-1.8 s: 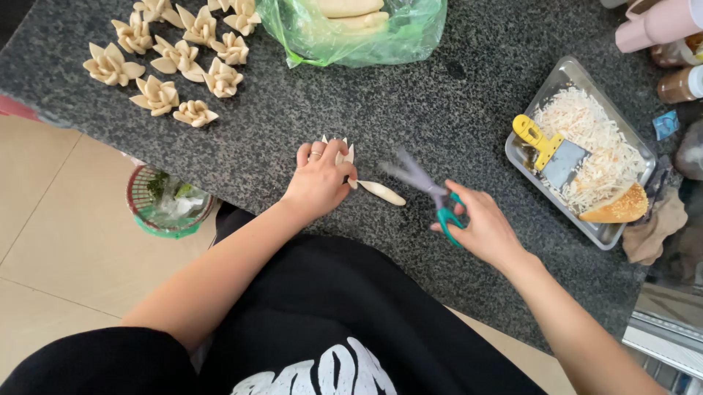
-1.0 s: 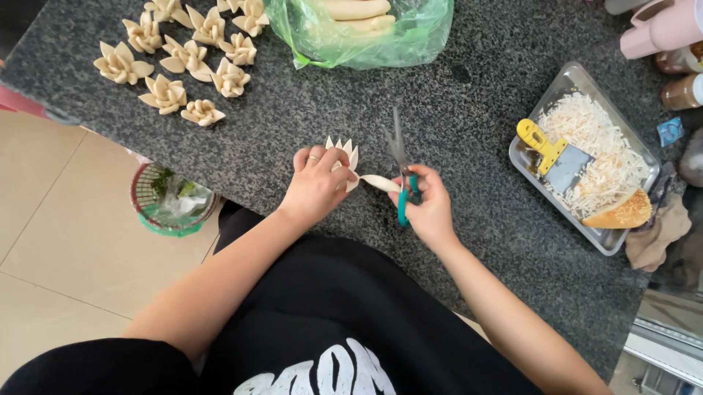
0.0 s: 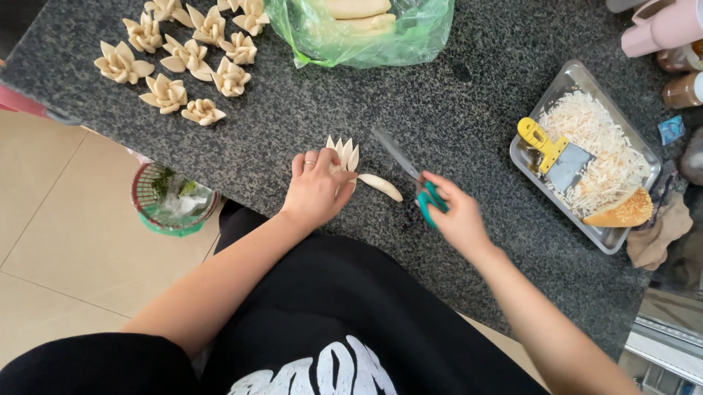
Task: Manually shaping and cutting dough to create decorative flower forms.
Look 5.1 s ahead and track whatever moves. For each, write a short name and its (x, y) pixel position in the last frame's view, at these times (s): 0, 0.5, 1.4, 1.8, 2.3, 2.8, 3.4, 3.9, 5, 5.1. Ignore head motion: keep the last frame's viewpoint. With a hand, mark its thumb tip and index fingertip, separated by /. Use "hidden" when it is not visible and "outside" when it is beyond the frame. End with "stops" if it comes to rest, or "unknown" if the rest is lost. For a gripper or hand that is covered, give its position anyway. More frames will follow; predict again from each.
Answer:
teal-handled scissors: (418, 180) (417, 199) (417, 199) (415, 198) (436, 199) (427, 202) stops
left hand: (352, 188)/(349, 177) (350, 186)/(356, 179) (353, 190)/(360, 181) (359, 188)/(356, 177) (354, 177)/(347, 174) (359, 173)/(354, 168) (353, 179)/(351, 157) (362, 190)/(365, 181) stops
right hand: (421, 207)/(425, 174) (439, 224)/(424, 199) (444, 224)/(427, 204) (448, 218)/(428, 204) (463, 225)/(447, 202) (452, 231)/(439, 204) (445, 229)/(431, 207) (450, 221)/(433, 210) (446, 233)/(435, 207) (445, 232)/(434, 209)

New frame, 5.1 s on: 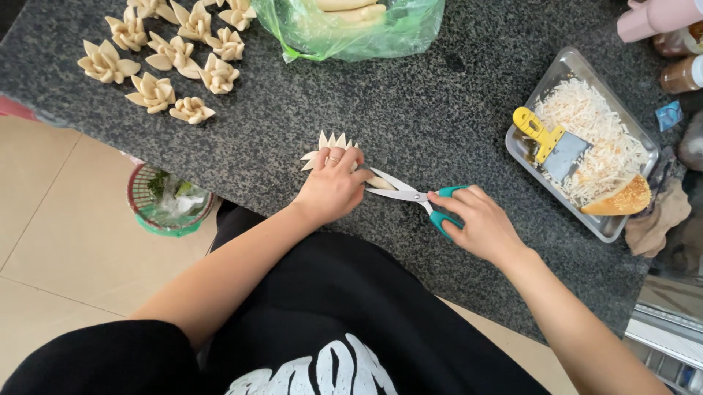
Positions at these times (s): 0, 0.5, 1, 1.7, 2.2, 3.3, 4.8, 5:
teal-handled scissors: (421, 197) (423, 195) (435, 190) (390, 167) (384, 163) (420, 190) (433, 187) (438, 188)
left hand: (358, 187)/(363, 176) (367, 189)/(361, 175) (360, 175)/(351, 170) (359, 168)/(353, 167) (358, 167)/(350, 161) (353, 179)/(350, 176) (360, 187)/(355, 177) (358, 196)/(353, 182)
right hand: (444, 224)/(432, 201) (457, 214)/(438, 201) (459, 217)/(445, 191) (382, 196)/(402, 163) (372, 196)/(395, 165) (434, 218)/(427, 188) (459, 212)/(444, 189) (460, 216)/(449, 190)

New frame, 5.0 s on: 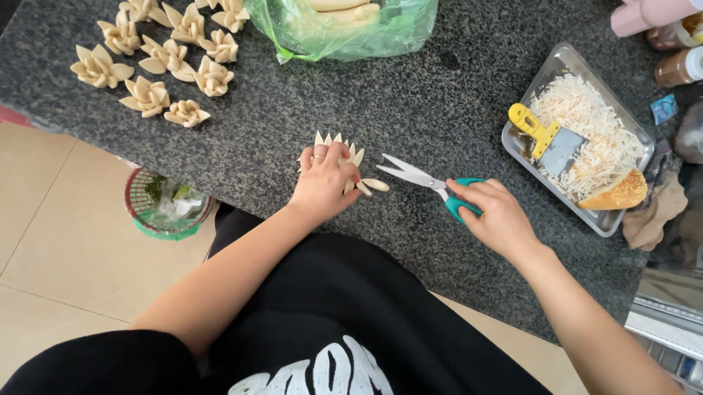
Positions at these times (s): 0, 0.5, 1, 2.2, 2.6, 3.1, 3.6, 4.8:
teal-handled scissors: (436, 184) (429, 199) (428, 195) (436, 197) (436, 197) (425, 203) (426, 203) (423, 176)
left hand: (357, 195)/(351, 181) (354, 187)/(347, 184) (368, 190)/(368, 179) (355, 185)/(353, 177) (354, 185)/(350, 179) (359, 184)/(368, 174) (358, 193)/(358, 186) (355, 199)/(362, 185)
right hand: (460, 211)/(448, 185) (454, 225)/(442, 199) (456, 212)/(441, 198) (456, 224)/(446, 197) (456, 222)/(446, 195) (448, 224)/(436, 205) (451, 219)/(436, 206) (378, 187)/(383, 182)

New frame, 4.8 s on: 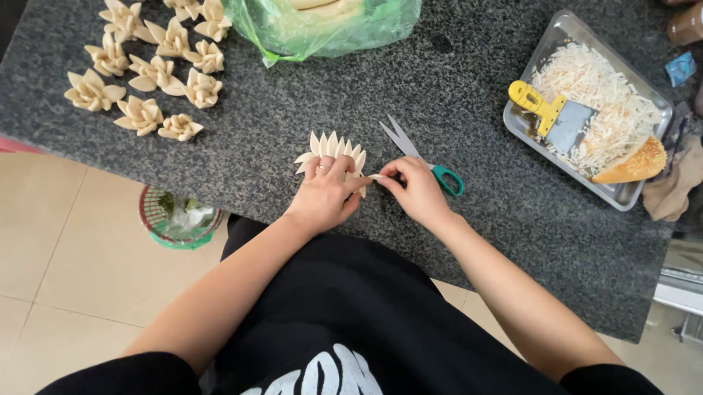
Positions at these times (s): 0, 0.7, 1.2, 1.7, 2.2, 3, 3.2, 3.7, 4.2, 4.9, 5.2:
left hand: (357, 197)/(362, 182) (357, 198)/(363, 183) (294, 174)/(299, 158) (309, 171)/(302, 164) (305, 169)/(294, 164) (286, 156)/(282, 150) (294, 163)/(284, 160) (302, 166)/(295, 162) (298, 167)/(297, 161) (307, 166)/(301, 163) (325, 173)/(309, 162)
right hand: (379, 182)/(383, 176) (373, 169)/(369, 164) (387, 166)/(387, 160) (390, 165)/(388, 161) (388, 166)/(389, 165) (385, 168)/(386, 168) stops

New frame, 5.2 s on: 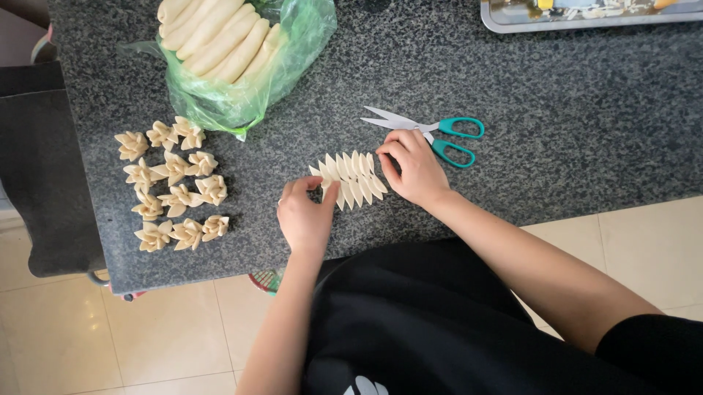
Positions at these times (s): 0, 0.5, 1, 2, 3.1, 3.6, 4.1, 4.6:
left hand: (336, 187)/(319, 184) (312, 199)/(309, 189) (315, 195)/(314, 194) (315, 191)/(315, 185) (323, 190)/(320, 193) (319, 189)/(321, 190) (315, 183)/(318, 182) (321, 181)/(328, 183)
right hand: (380, 156)/(381, 154) (381, 156)/(381, 156) (381, 157)/(380, 156) (380, 158)/(381, 156) (382, 156)/(381, 155) (380, 157)/(381, 155) (346, 185)/(343, 184) (324, 173)/(309, 170)

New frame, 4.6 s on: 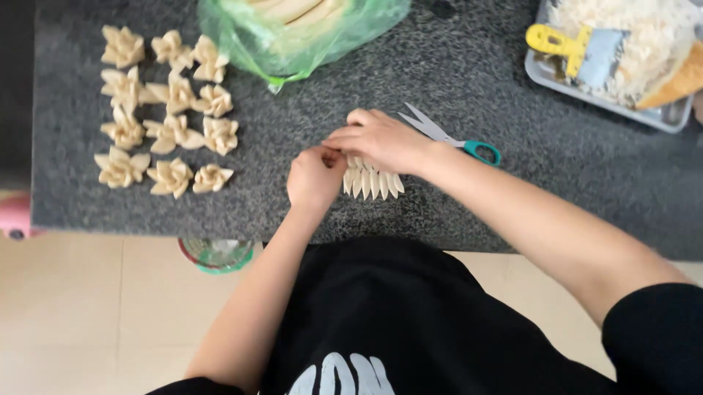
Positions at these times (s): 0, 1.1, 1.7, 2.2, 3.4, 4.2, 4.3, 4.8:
cluster of dough petals: (369, 169) (372, 167) (374, 164) (367, 160) (362, 157) stops
left hand: (337, 161)/(339, 165) (358, 175)/(351, 169) (363, 174)/(350, 169) (354, 163)/(335, 159) (362, 169)/(344, 152) (388, 178)/(357, 156) (390, 180)/(359, 157) (393, 184)/(356, 160)
right hand: (348, 153)/(332, 146) (357, 164)/(357, 158) (358, 158)/(363, 152) (353, 144)/(348, 144) (362, 138)/(344, 142) (391, 137)/(360, 149) (392, 138)/(361, 150) (387, 137)/(356, 148)

